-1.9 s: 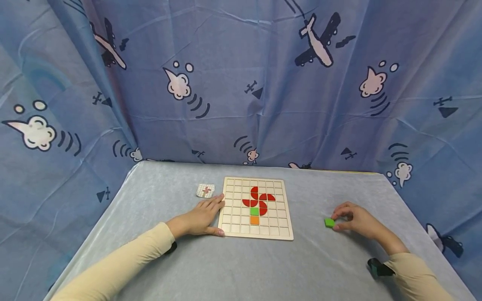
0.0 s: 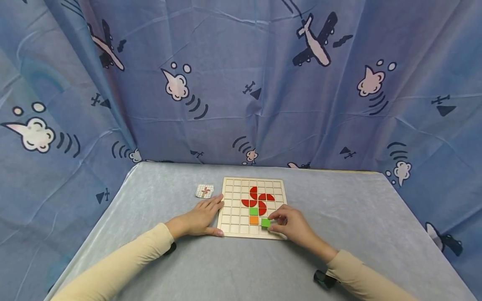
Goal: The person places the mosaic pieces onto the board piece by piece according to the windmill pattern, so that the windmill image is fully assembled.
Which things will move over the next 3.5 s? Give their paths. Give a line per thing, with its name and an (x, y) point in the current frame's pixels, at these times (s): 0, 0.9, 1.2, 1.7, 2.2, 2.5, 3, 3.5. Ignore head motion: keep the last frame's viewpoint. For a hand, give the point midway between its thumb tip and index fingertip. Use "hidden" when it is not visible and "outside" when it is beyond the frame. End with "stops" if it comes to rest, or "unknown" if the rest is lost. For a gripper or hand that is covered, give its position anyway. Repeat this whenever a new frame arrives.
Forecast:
green square mosaic tile: (266, 222) (254, 227) stops
right hand: (276, 224) (265, 229) stops

